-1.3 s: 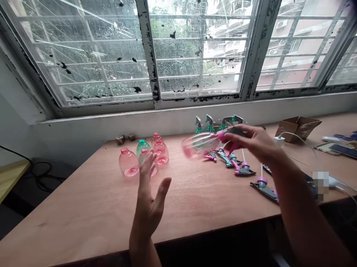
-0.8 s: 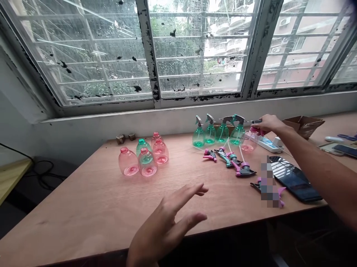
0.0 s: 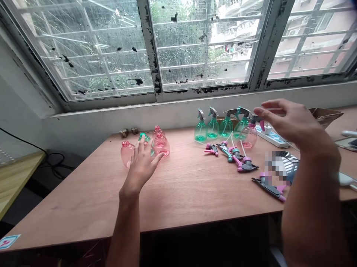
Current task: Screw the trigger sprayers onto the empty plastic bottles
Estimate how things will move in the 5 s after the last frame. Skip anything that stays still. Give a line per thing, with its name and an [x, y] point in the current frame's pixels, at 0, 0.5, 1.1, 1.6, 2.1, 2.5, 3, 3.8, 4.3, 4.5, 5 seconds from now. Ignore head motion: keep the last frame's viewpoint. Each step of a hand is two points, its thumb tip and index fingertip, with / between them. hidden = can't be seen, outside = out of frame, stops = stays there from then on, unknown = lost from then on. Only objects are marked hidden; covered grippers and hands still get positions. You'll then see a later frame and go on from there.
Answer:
translucent pink bottle: [146, 156] [166, 178] [176, 172] [162, 161] [161, 160] [162, 158] [162, 161] [166, 166] [156, 177] [162, 178] [169, 168]
pink and grey trigger sprayer: [247, 165] [253, 158] [263, 146] [271, 148] [248, 146] [233, 146] [218, 152] [218, 155] [213, 174] [220, 173] [224, 178]
left hand: [164, 152]/[158, 144] [170, 168]/[166, 160] [185, 180]/[170, 163] [165, 169]/[148, 152] [154, 165]/[134, 150] [153, 160]/[137, 148] [157, 166]/[141, 150] [152, 168]/[137, 152] [152, 187]/[119, 159] [164, 194]/[136, 156] [144, 185]/[145, 156]
right hand: [254, 110]/[260, 108] [233, 165]/[237, 156] [271, 142]/[255, 144] [261, 143]/[259, 158] [243, 144]/[237, 150] [226, 145]/[225, 157] [219, 145]/[205, 159] [230, 147]/[206, 154] [187, 182]/[188, 173] [193, 177]/[194, 179] [196, 177]/[201, 171]

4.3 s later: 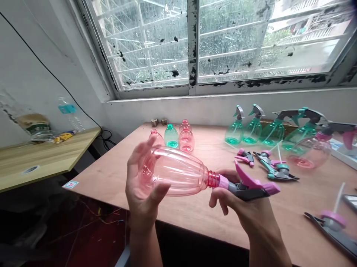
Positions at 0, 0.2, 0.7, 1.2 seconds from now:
translucent pink bottle: [176, 173] [183, 175] [192, 166] [201, 170]
pink and grey trigger sprayer: [249, 188] [261, 190] [264, 199] [275, 203]
left hand: [170, 180]/[144, 142] [181, 192]/[160, 144] [162, 177]/[168, 145] [178, 177]/[180, 147]
right hand: [210, 186]/[213, 176] [218, 182]/[219, 185] [221, 183]/[230, 178] [229, 185]/[239, 176]

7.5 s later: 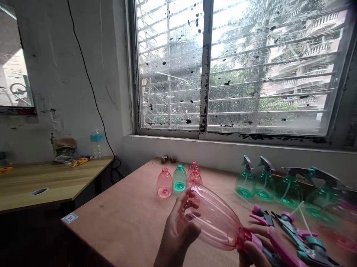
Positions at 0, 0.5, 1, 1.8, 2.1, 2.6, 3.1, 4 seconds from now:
translucent pink bottle: [215, 219] [213, 220] [210, 216] [207, 205] [205, 205] [195, 205] [194, 207] [205, 207]
pink and grey trigger sprayer: hidden hidden [294, 259] [292, 254] [289, 260] [266, 253] [265, 253] [277, 237]
left hand: [191, 224]/[192, 188] [197, 229]/[194, 191] [200, 224]/[189, 188] [193, 217]/[186, 186] [196, 221]/[184, 188] [180, 217]/[178, 190] [178, 220]/[180, 193] [189, 223]/[181, 189]

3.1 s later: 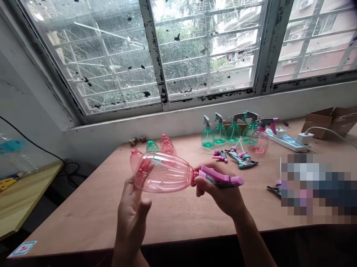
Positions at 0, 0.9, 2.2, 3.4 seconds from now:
translucent pink bottle: [164, 173] [174, 168] [184, 167] [177, 172]
pink and grey trigger sprayer: [219, 178] [225, 165] [230, 163] [232, 169]
left hand: [149, 190]/[150, 168] [163, 187]/[148, 163] [170, 186]/[159, 166] [155, 194]/[152, 164]
right hand: [192, 179]/[195, 176] [209, 158]/[208, 180] [213, 156]/[214, 174] [210, 166]/[211, 176]

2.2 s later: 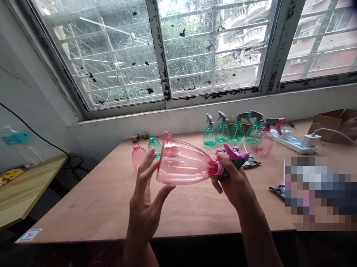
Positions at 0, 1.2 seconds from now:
translucent pink bottle: [185, 164] [178, 169]
left hand: [170, 182]/[160, 162] [156, 188]/[153, 159]
right hand: [215, 154]/[215, 172] [211, 164]/[212, 174]

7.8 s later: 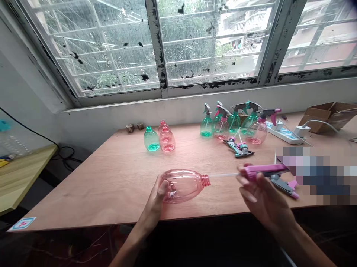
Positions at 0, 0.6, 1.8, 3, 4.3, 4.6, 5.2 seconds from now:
translucent pink bottle: [181, 185] [192, 189] [195, 186] [196, 187] [198, 191] [198, 194] [198, 199]
pink and grey trigger sprayer: [261, 172] [236, 182] [237, 184] [238, 184] stops
left hand: [166, 177]/[173, 173] [186, 200]/[179, 171] [186, 202]/[177, 168] [185, 203]/[177, 169] [186, 206]/[180, 171] [188, 215]/[173, 168] [193, 228]/[186, 180]
right hand: [255, 172]/[247, 168] [221, 181]/[217, 185] [218, 189]/[219, 187] [219, 186]/[220, 189] [226, 178]/[222, 197] [226, 178]/[220, 194] [222, 182]/[222, 198]

